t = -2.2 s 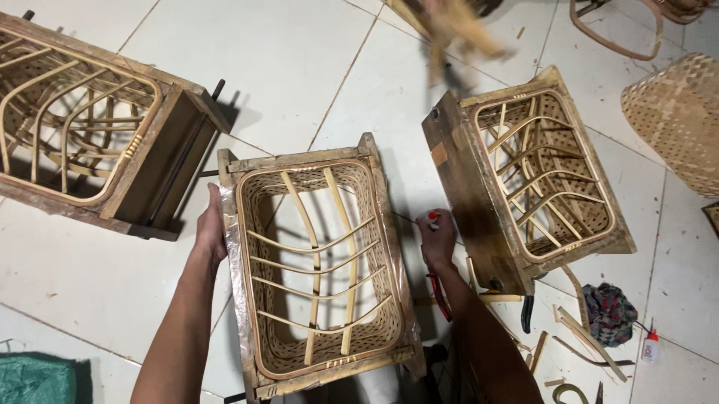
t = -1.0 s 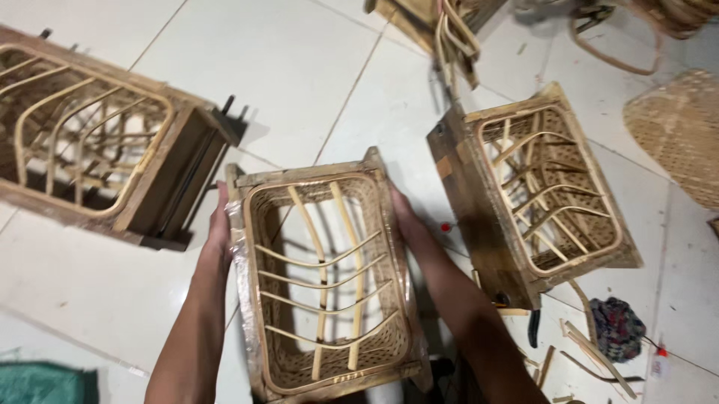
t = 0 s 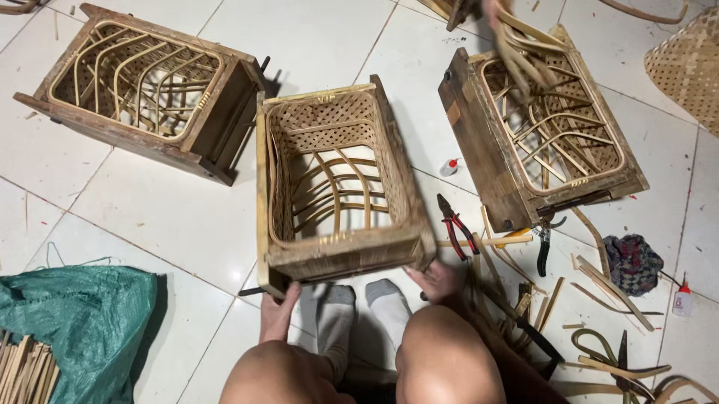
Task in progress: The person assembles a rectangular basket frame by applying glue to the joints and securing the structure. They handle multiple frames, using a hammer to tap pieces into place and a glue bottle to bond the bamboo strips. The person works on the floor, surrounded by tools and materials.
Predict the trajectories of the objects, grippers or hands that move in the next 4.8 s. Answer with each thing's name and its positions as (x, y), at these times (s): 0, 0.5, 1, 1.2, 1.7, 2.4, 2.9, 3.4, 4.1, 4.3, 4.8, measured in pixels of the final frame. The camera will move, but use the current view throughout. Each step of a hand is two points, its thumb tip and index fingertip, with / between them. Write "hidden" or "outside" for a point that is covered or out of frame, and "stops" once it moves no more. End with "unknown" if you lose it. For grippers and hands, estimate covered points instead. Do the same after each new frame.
wooden mold with woven basket: (340, 185) (343, 181) (336, 168) (326, 165) (329, 163) (330, 166) (343, 170) (334, 161) stops
long flat bamboo strip: hidden (530, 182) (530, 182) (494, 164) (509, 224) hidden hidden hidden hidden hidden hidden
left hand: (296, 283)/(289, 276) (321, 287)/(315, 288) (317, 261)/(301, 239) (344, 272)/(321, 231) (336, 262)/(320, 234) (336, 264)/(316, 235) (345, 268)/(324, 236) (340, 262)/(320, 228) stops
right hand: (410, 271)/(408, 257) (403, 270)/(413, 277) (466, 216)/(477, 194) (484, 186)/(473, 160) (526, 256)/(531, 250) (433, 293)/(445, 259) (412, 284)/(426, 257) (406, 265)/(417, 249) (407, 273)/(419, 244) stops

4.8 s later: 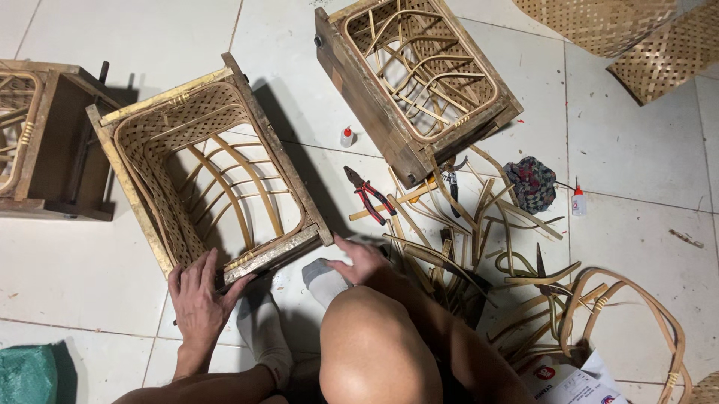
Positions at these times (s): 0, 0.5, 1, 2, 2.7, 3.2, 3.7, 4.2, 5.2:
wooden mold with woven basket: (209, 175) (206, 178) (204, 179) (196, 184) (223, 199) (203, 173) (92, 258) (10, 320) (10, 320)
wooden mold with woven basket: (418, 79) (418, 79) (418, 79) (418, 79) (418, 79) (418, 79) (418, 79) (418, 79) (407, 89)
wooden mold with woven basket: (47, 137) (47, 137) (47, 137) outside outside outside stops
small glue bottle with red cap: (347, 137) (347, 137) (347, 137) (347, 137) (347, 137) (347, 137) (347, 137) (347, 137) (428, 291)
left hand: (250, 281)/(212, 251) (249, 282)/(212, 253) (247, 281)/(211, 253) (43, 189)/(3, 227) (14, 104)/outside (189, 215)/(169, 200) (60, 326)/(47, 336) (112, 161)/(67, 126) (412, 172)/(400, 156)
right hand: (330, 263)/(337, 233) (406, 159)/(412, 123) (409, 164)/(412, 131) (326, 264)/(329, 215) (341, 280)/(350, 232) (337, 254)/(342, 212) (229, 296)/(214, 255) (329, 169)/(357, 153) (415, 301)/(418, 302)

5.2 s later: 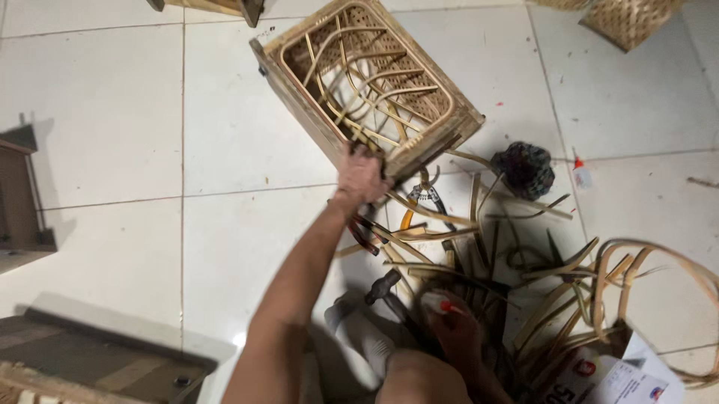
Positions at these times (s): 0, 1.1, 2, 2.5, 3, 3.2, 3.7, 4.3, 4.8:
wooden mold with woven basket: (365, 92) (257, 165) (224, 194) (224, 195) (225, 194) (224, 195) (227, 188) (228, 188) (225, 193)
small glue bottle with red cap: (438, 303) (393, 292) (315, 249) (288, 268) (285, 266) (282, 265) (264, 278) (254, 282) (295, 258)
left hand: (391, 181)/(376, 166) (270, 278)/(251, 255) (251, 316)/(186, 289) (244, 311)/(220, 297) (244, 310)/(220, 296) (245, 310)/(216, 296) (214, 307)/(192, 295) stops
right hand: (429, 314)/(433, 313) (389, 298)/(393, 281) (324, 267)/(314, 234) (300, 275)/(289, 253) (301, 273)/(286, 252) (300, 271)/(286, 253) (283, 283)/(265, 265) (279, 284)/(259, 269) (311, 265)/(297, 245)

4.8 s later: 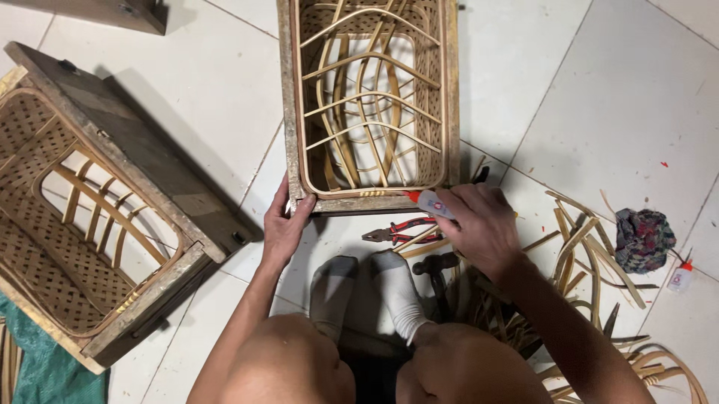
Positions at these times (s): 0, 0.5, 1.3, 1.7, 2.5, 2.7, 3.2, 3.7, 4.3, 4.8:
small glue bottle with red cap: (431, 203) (450, 200) (464, 192) (463, 192) (459, 152) (463, 145) (458, 113) (467, 99) (456, 73) (456, 38)
left hand: (311, 199)/(290, 171) (309, 196)/(287, 171) (313, 201)/(291, 178) (312, 200)/(290, 177) (312, 198)/(287, 177) (313, 198)/(290, 176) (311, 205)/(286, 183) (311, 201)/(288, 179) (308, 204)/(283, 183) (307, 170)/(277, 148)
right hand: (435, 218)/(440, 193) (462, 218)/(462, 189) (471, 196)/(458, 204) (470, 192)/(459, 206) (463, 152)/(457, 166) (466, 144)/(462, 153) (462, 109)/(455, 122) (465, 101)/(463, 114) (455, 72)/(455, 89) (451, 39)/(458, 58)

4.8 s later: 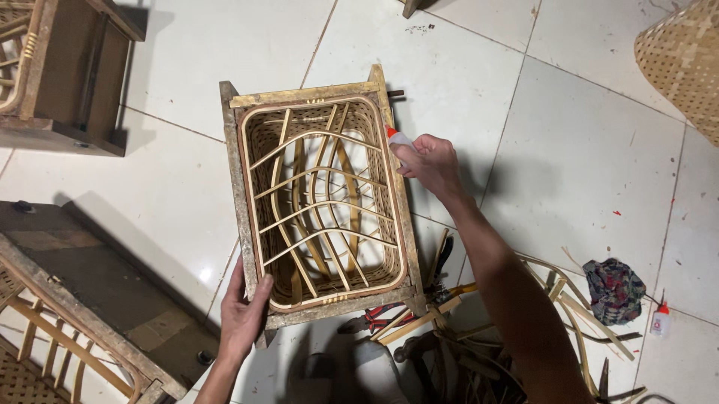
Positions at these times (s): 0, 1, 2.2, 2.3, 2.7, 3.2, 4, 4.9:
wooden mold with woven basket: (324, 202) (326, 200) (325, 221) (327, 220) (328, 219) (329, 220) (329, 222) (325, 211)
small glue bottle with red cap: (400, 144) (411, 146) (369, 112) (366, 113) (336, 122) (316, 126) (297, 123) (260, 123)
left hand: (269, 281)/(238, 256) (277, 285)/(248, 250) (275, 304)/(245, 271) (277, 302)/(246, 270) (275, 302)/(244, 270) (278, 299)/(246, 268) (278, 302)/(242, 272) (280, 292)/(236, 268)
right hand: (395, 147)/(405, 159) (405, 161)/(419, 160) (381, 116)/(377, 100) (374, 117)/(371, 101) (352, 133)/(344, 112) (333, 135)/(324, 115) (314, 131)/(306, 114) (272, 111)/(252, 107)

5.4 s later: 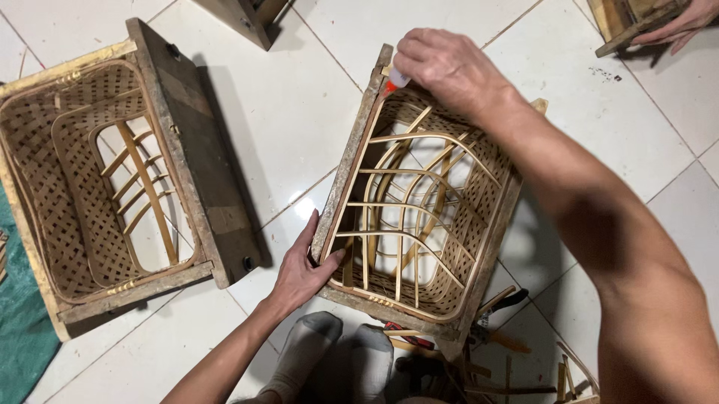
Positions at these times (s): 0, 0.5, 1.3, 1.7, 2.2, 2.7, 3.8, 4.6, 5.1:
small glue bottle with red cap: (397, 77) (382, 123) (364, 165) (357, 167) (368, 158) (342, 203) (338, 227) (382, 315) (396, 318)
left hand: (341, 257)/(309, 211) (303, 232)/(309, 218) (292, 226)/(304, 216) (295, 226)/(304, 215) (301, 233)/(312, 221) (294, 252)/(308, 237) stops
right hand: (420, 65)/(399, 58) (398, 111)/(383, 107) (389, 147)/(365, 148) (383, 153)/(359, 151) (383, 149)/(370, 143) (364, 192)/(344, 187) (355, 213)/(336, 208) (382, 331)/(388, 306) (402, 336)/(403, 309)

